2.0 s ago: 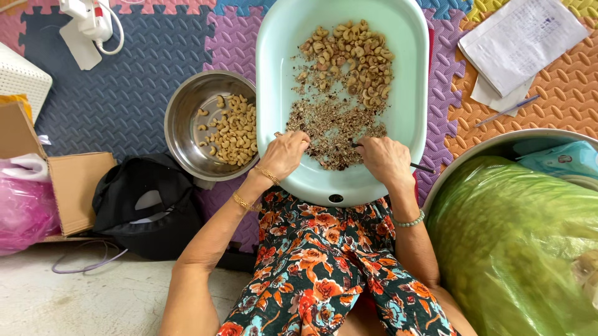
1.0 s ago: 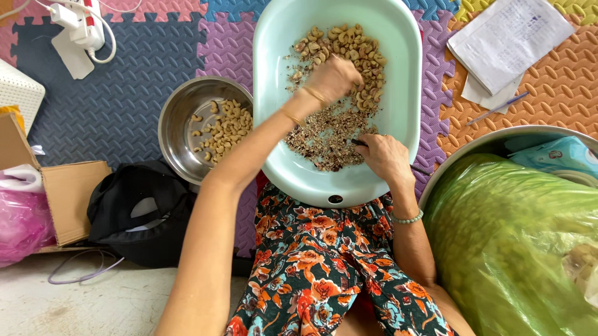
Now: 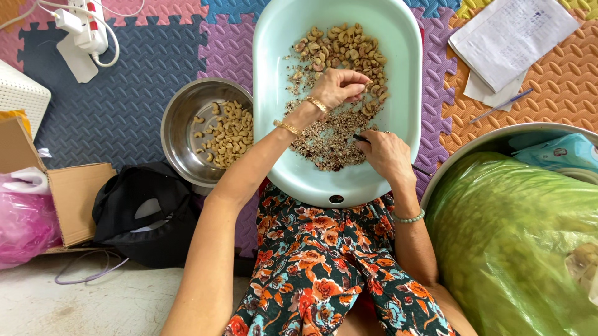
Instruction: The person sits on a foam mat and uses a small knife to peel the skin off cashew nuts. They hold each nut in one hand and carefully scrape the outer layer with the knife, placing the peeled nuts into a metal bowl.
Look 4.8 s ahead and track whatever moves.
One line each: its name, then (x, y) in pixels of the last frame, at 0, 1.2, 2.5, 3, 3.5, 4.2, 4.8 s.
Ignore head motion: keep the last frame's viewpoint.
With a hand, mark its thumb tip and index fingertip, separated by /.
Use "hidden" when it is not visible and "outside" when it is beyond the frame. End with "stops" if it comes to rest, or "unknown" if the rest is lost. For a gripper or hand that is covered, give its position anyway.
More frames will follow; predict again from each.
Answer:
small black-handled knife: (362, 139) (364, 110) (359, 129) (355, 131) (361, 128) (351, 132) (350, 133)
cashew nut: (368, 83) (349, 89) (342, 116) (341, 115) (338, 114) (333, 115) (330, 116)
left hand: (364, 88)/(370, 82) (340, 89)/(346, 84) (340, 131)/(344, 107) (339, 131)/(341, 107) (339, 131)/(338, 106) (337, 133)/(332, 111) (335, 134)/(329, 111)
right hand: (361, 145)/(362, 139) (367, 117)/(364, 110) (361, 132)/(350, 123) (359, 135)/(353, 125) (365, 131)/(353, 123) (356, 136)/(349, 126) (357, 137)/(348, 127)

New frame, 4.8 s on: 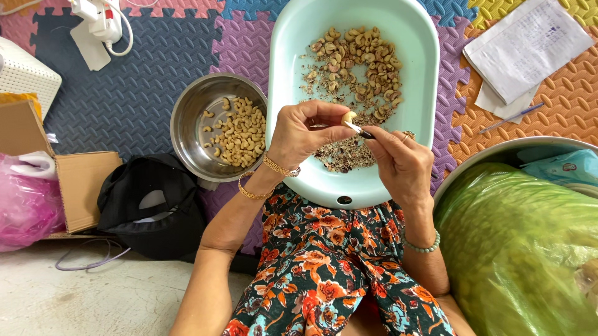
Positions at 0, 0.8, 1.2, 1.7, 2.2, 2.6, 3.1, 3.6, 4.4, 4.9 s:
left hand: (353, 135)/(347, 112) (343, 126)/(351, 108) (341, 125)/(349, 108) (340, 126)/(347, 110) (342, 128)/(347, 108) (340, 128)/(344, 110) stops
right hand: (373, 140)/(366, 130) (375, 137)/(368, 129) (372, 140)/(365, 132) (372, 140)/(364, 133) (369, 138)/(363, 131) (367, 138)/(360, 130) (365, 138)/(359, 130) (371, 138)/(354, 137) (365, 138)/(357, 130) (364, 136)/(358, 127)

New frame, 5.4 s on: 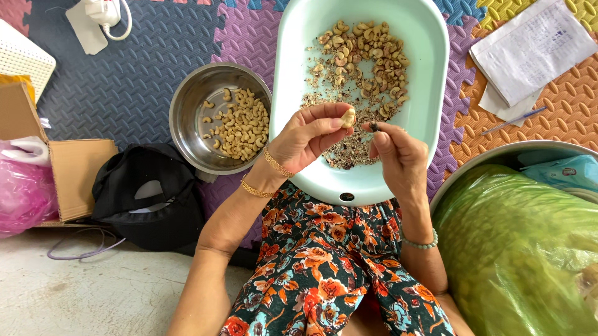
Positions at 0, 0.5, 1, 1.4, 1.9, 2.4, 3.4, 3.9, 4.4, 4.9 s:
small black-handled knife: (376, 128) (371, 131) (374, 130) (372, 132) (369, 138) (366, 138) (370, 128) (364, 129) (376, 125) (372, 126)
cashew nut: (348, 118) (355, 121) (353, 114) (355, 119) (353, 113) (354, 115) (354, 113) (353, 111) (352, 98) (355, 100)
left hand: (340, 121)/(348, 109) (346, 120)/(354, 109) (338, 116)/(348, 104) (344, 121)/(352, 106) (346, 120)/(350, 101) (348, 123)/(350, 105) (344, 113)/(356, 101) (344, 110)/(353, 96) (345, 102)/(351, 85) (350, 107)/(354, 91)
right hand: (379, 133)/(366, 125) (372, 135)/(365, 116) (378, 134)/(369, 119) (373, 136)/(364, 124) (372, 142)/(364, 128) (370, 142)/(362, 131) (370, 135)/(365, 112) (367, 136)/(362, 113) (383, 132)/(378, 113) (379, 133)/(373, 117)

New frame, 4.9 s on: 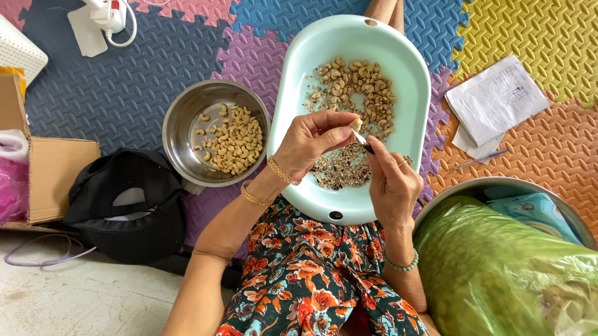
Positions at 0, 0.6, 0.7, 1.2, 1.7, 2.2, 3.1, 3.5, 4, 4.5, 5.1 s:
small black-handled knife: (369, 148) (370, 148) (370, 147) (372, 148) (374, 150) (383, 156) (373, 151) (368, 151) stops
cashew nut: (356, 124) (356, 127) (355, 130) (355, 129) (352, 135) (361, 140) (352, 130) (354, 129) (351, 130) (354, 136) (349, 134)
left hand: (351, 129)/(356, 116) (348, 134)/(355, 122) (348, 134)/(354, 124) (347, 132)/(356, 123) (345, 133)/(351, 127) (356, 145)/(361, 135) (345, 132)/(352, 120) (346, 132)/(352, 122) (343, 134)/(348, 124) (345, 140)/(351, 128) (346, 142)/(351, 131)
right hand: (374, 155)/(371, 141) (374, 153)/(370, 139) (377, 154)/(372, 139) (377, 153)/(371, 138) (377, 153)/(369, 138) (363, 150)/(376, 132) (375, 155)/(370, 139) (369, 156)/(367, 142) stops

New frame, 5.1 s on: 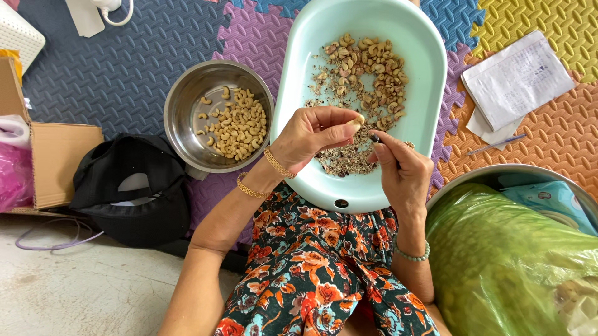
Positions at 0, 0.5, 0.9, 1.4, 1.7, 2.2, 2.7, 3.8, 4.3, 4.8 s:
small black-handled knife: (377, 139) (373, 140) (370, 145) (372, 138) (372, 137) (369, 133) (361, 130) (388, 107) (414, 124) (402, 133)
cashew nut: (358, 120) (355, 122) (355, 125) (353, 117) (353, 116) (355, 111) (354, 108) (305, 112) (250, 122) hidden
cashew nut: hidden hidden hidden hidden hidden hidden hidden hidden (388, 117) (366, 141)
left hand: (354, 129)/(359, 117) (351, 133)/(355, 118) (350, 133)/(357, 120) (350, 125)/(353, 112) (351, 125)/(353, 112) (352, 116)/(355, 109) (346, 114)/(353, 106) (301, 118)/(309, 112) (250, 125)/(251, 116) (336, 129)/(347, 117)
right hand: (379, 143)/(374, 131) (377, 145)/(370, 138) (375, 146)/(359, 147) (375, 143)/(371, 130) (374, 143)/(370, 129) (369, 140)/(368, 124) (362, 137)/(355, 122) (388, 120)/(392, 111) (394, 112)/(391, 109) (371, 138)/(371, 130)

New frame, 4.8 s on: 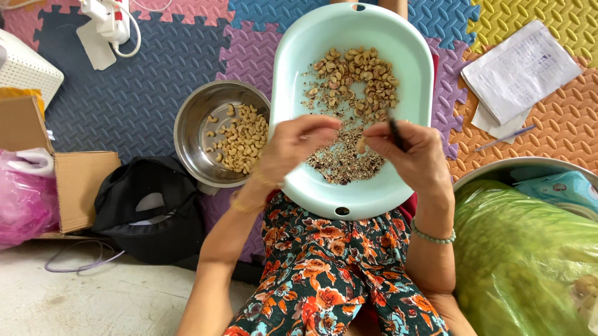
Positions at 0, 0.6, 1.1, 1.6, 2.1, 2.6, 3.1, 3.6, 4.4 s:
small black-handled knife: (396, 133) (404, 130) (409, 140) (369, 136) (366, 135) (364, 134) (371, 145) (404, 134) (402, 147)
cashew nut: (362, 144) (363, 135) (363, 133) (343, 117) (343, 115) (340, 114) (341, 112) (360, 121) (362, 121)
left hand: (331, 135)/(340, 122) (354, 137)/(359, 126) (359, 141)/(362, 128) (340, 125)/(340, 112) (345, 123)/(345, 110) (334, 120)/(335, 111) (333, 121)/(335, 112) (349, 139)/(361, 131) (350, 138)/(359, 128)
right hand: (366, 141)/(366, 133) (377, 131)/(374, 126) (381, 134)/(379, 126) (372, 140)/(365, 124) (370, 141)/(363, 128) (368, 142)/(362, 128) (347, 148)/(350, 134) (364, 121)/(376, 104) (364, 128)/(385, 117)

